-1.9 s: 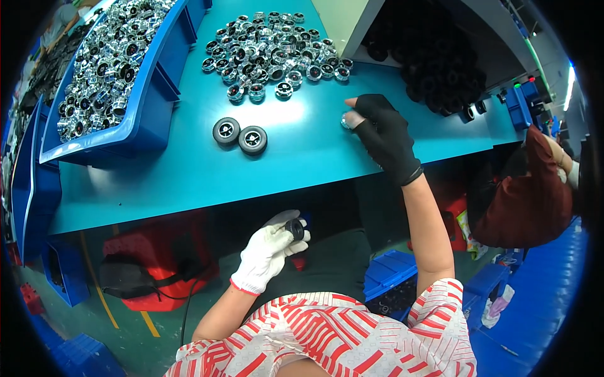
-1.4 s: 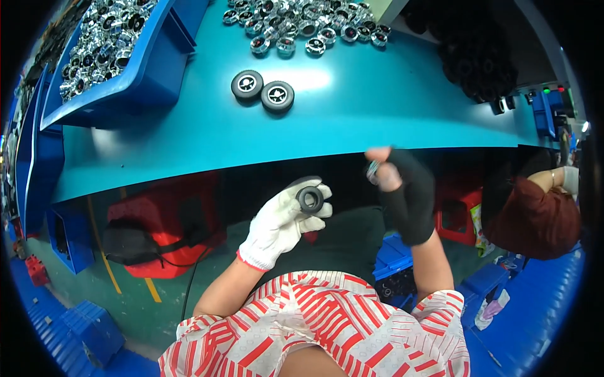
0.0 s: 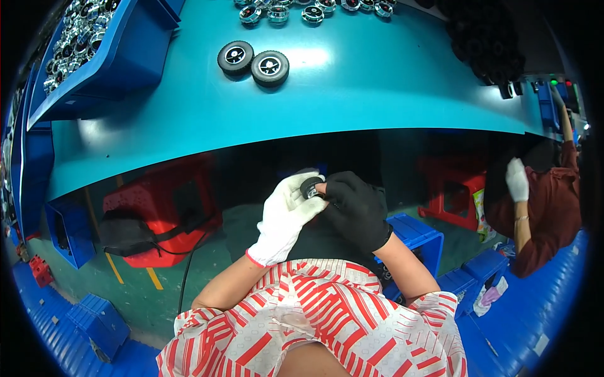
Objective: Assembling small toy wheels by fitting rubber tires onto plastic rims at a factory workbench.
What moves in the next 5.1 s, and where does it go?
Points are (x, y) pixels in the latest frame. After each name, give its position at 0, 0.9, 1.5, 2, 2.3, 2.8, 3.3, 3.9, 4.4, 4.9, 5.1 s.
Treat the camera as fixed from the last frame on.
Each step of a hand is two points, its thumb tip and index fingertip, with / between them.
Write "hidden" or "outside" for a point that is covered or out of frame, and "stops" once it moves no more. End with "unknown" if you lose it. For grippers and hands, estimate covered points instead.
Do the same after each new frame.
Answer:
black rubber tire: (312, 188) (307, 196) (306, 193) (312, 195) (312, 196) (308, 200) (308, 197) stops
left hand: (316, 197)/(313, 174) (317, 203)/(314, 186) (314, 198)/(310, 187) (315, 197)/(315, 193) (321, 199)/(321, 187) (318, 202)/(314, 202) (319, 202)/(312, 187) (321, 202)/(312, 176) (321, 199)/(317, 198) (317, 202)/(311, 200) (314, 200)/(315, 190)
right hand: (325, 204)/(323, 182) (319, 205)/(316, 188) (316, 202)/(315, 181) (317, 210)/(318, 183) (317, 206)/(317, 180) (310, 218)/(310, 191) (311, 209)/(312, 187) (315, 208)/(311, 185) (312, 213)/(308, 187) (316, 206)/(313, 182) (312, 209)/(311, 181)

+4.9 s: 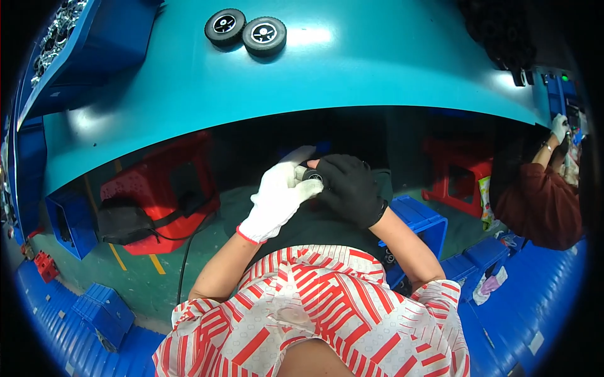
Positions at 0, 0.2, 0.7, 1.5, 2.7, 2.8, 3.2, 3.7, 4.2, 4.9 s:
black rubber tire: (313, 179) (313, 178) (311, 175) (319, 172) (319, 180) (318, 178) (329, 157) (307, 40) stops
chrome plastic rim: (315, 179) (314, 178) (309, 175) (320, 172) (321, 180) (319, 179) (315, 124) (308, 38) stops
black rubber tire: hidden hidden hidden hidden hidden hidden hidden hidden (431, 66) (322, 171)
left hand: (318, 185)/(312, 182) (315, 183)/(315, 172) (309, 173)/(302, 145) (301, 170)/(307, 167) (325, 201)/(318, 159) (323, 200)/(312, 157) (304, 180)/(293, 153) (307, 179)/(302, 151) (316, 181)/(314, 152) (306, 175)/(313, 153)
right hand: (317, 189)/(313, 163) (313, 191)/(311, 162) (314, 190)/(316, 160) (318, 187)/(324, 157) (337, 171)/(310, 179) (336, 172)/(310, 175) (329, 177)/(335, 130) (407, 37)/(422, 19) (432, 92)/(440, 71) (328, 189)/(334, 152)

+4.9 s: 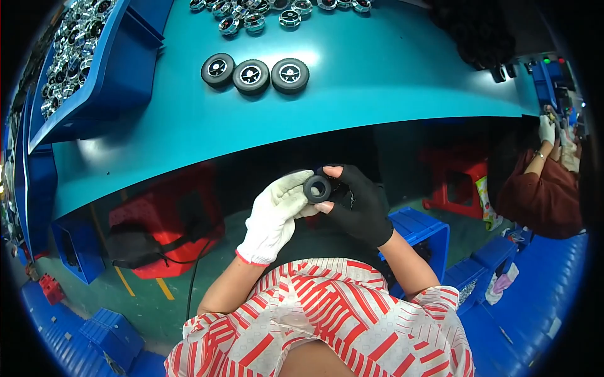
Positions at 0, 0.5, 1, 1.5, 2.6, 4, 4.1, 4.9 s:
black rubber tire: (317, 188) (317, 189) (316, 189) (301, 196) (296, 216) (306, 199) (308, 199) (317, 194)
left hand: (302, 193)/(308, 173) (305, 194)/(308, 172) (305, 195)/(307, 173) (305, 192)/(312, 171) (297, 208)/(319, 173) (304, 192)/(308, 174) (304, 192)/(307, 176) (305, 201)/(301, 174)
right hand: (324, 205)/(326, 170) (325, 204)/(325, 172) (323, 206)/(323, 172) (317, 209)/(318, 175) (311, 226)/(313, 192) (317, 208)/(307, 183) (319, 207)/(308, 184) (321, 211)/(324, 180)

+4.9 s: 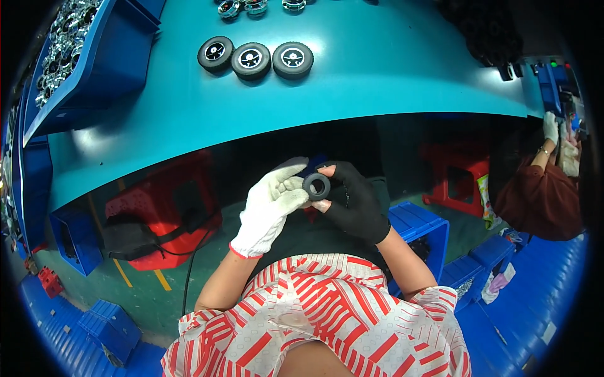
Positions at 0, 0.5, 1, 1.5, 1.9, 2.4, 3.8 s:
black rubber tire: (316, 187) (315, 184) (319, 182) (319, 180) (313, 173) (319, 183) (309, 189)
chrome plastic rim: hidden outside outside (354, 38) (355, 77) (324, 187) hidden
left hand: (304, 194)/(301, 165) (307, 187)/(309, 165) (311, 187)/(313, 162) (310, 185)/(313, 160) (303, 181)/(306, 152) (317, 199)/(312, 165) (316, 192)/(310, 175)
right hand: (321, 204)/(324, 172) (326, 201)/(324, 168) (342, 1)/outside (364, 32)/(365, 29) (361, 86)/(363, 61) (331, 201)/(332, 181) (318, 196)/(316, 181)

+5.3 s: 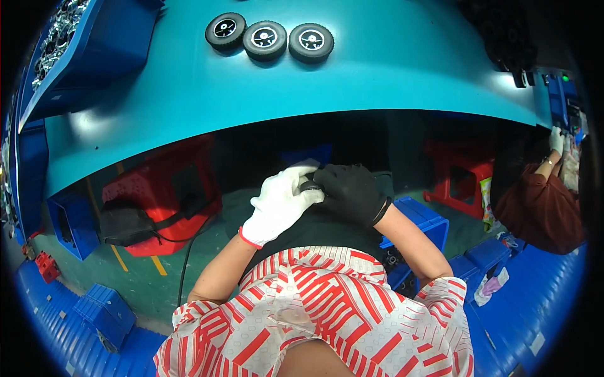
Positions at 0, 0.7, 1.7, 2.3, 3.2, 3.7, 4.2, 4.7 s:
left hand: (321, 195)/(312, 171) (314, 189)/(306, 161) (317, 199)/(310, 169) (312, 189)/(311, 174) (312, 188)/(308, 169) (314, 187)/(315, 170) (309, 184)/(310, 172) (313, 188)/(315, 182)
right hand: (314, 200)/(318, 183) (312, 195)/(314, 173) (315, 200)/(316, 186) (311, 197)/(315, 175) (311, 199)/(310, 175) (316, 193)/(313, 173) (312, 198)/(309, 172) (312, 201)/(312, 177)

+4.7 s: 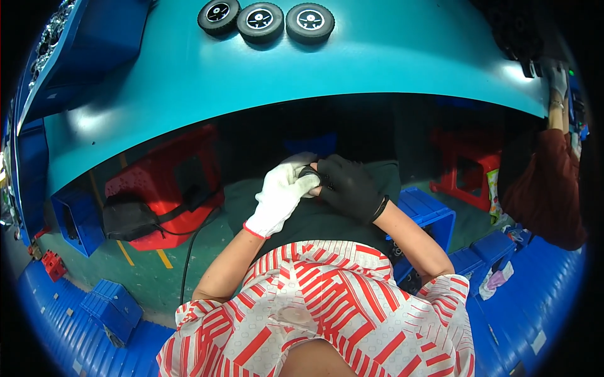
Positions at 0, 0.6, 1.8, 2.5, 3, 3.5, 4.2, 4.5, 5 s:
left hand: (317, 178)/(319, 172) (317, 176)/(317, 160) (319, 179)/(306, 149) (316, 178)/(316, 172) (311, 176)/(315, 154) (312, 174)/(314, 148) (315, 188)/(304, 148) (313, 183)/(309, 155) (303, 169)/(307, 154)

